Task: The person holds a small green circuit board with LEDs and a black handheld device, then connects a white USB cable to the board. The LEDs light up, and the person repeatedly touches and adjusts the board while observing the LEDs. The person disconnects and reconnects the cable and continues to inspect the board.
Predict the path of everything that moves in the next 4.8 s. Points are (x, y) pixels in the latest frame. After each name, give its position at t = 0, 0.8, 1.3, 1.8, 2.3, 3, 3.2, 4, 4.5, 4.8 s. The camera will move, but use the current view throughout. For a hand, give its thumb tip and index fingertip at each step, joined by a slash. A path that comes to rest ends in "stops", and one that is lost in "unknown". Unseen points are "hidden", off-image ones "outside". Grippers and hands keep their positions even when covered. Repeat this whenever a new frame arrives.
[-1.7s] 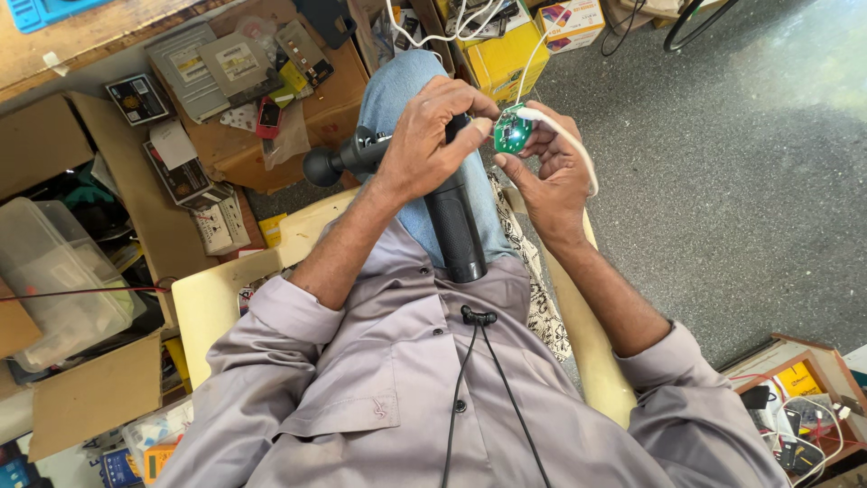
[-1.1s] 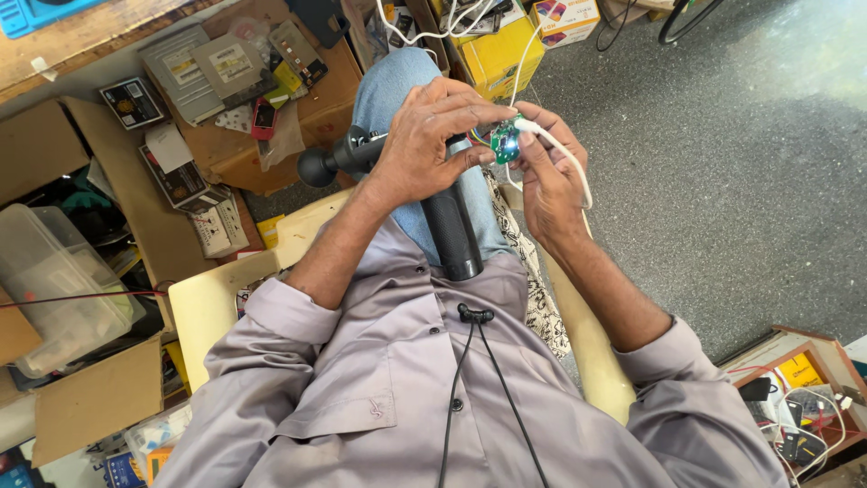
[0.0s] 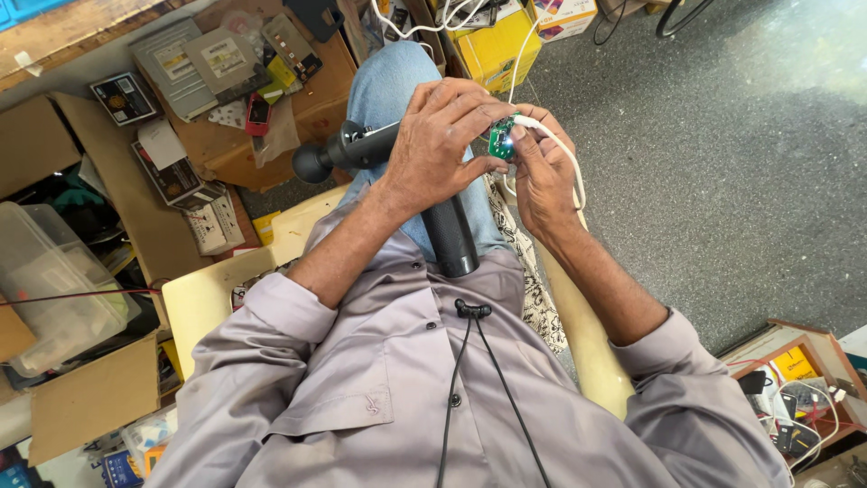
small green LED circuit board: (501, 140) (499, 137) (507, 139) (498, 151) (499, 142) (486, 130) (476, 137) (469, 142) stops
white USB cable: (564, 149) (567, 149) (559, 154) (539, 168) (559, 166) (505, 201) (513, 108) stops
left hand: (503, 171)/(512, 108) (505, 169)/(495, 116) (504, 193)/(515, 111) (501, 181)/(519, 124) (499, 182)/(518, 114) (456, 149)/(451, 99) (438, 133)/(449, 120) (453, 151)/(456, 132) (457, 155)/(457, 138) (455, 153)/(455, 139)
right hand: (520, 128)/(513, 112) (519, 208)/(529, 172) (530, 147)/(533, 128) (510, 165)/(515, 146) (534, 154)/(534, 132) (503, 137)/(502, 122) (493, 147)/(492, 130) (485, 151)/(485, 136) stops

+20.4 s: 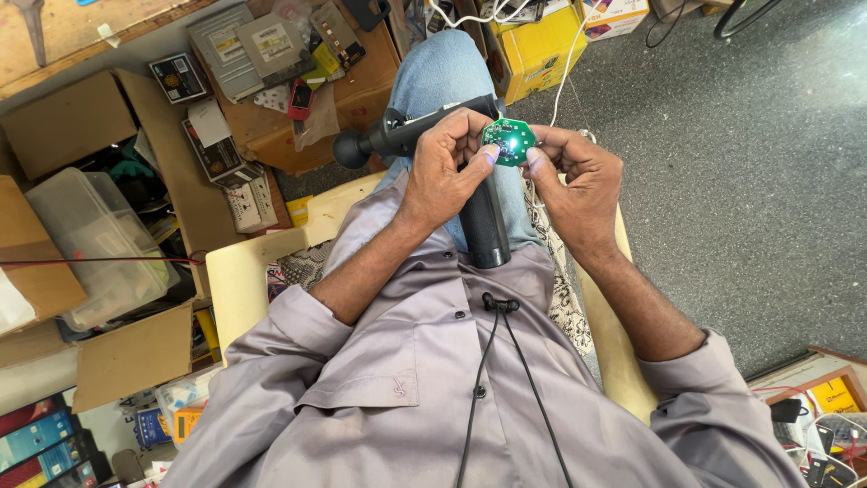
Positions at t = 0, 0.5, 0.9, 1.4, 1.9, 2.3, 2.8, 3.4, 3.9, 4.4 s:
white USB cable: (555, 110) (555, 108) (555, 108) (555, 110) (555, 110) (555, 108) (555, 108) (557, 110) (545, 151) (547, 138)
left hand: (496, 152)/(498, 137) (495, 153)/(497, 135) (495, 153)/(498, 134) (495, 155)/(499, 136) (496, 154)/(497, 137) (496, 152)/(498, 136) (495, 152)/(499, 133) (495, 155)/(499, 137) (495, 143)/(497, 138) (495, 137)/(499, 104)
right hand: (529, 156)/(527, 134) (530, 155)/(525, 133) (531, 155)/(526, 133) (530, 156)/(527, 135) (528, 154)/(526, 134) (529, 155)/(528, 133) (530, 152)/(528, 132) (530, 156)/(527, 134) (565, 129)/(559, 109) (553, 186)/(544, 192)

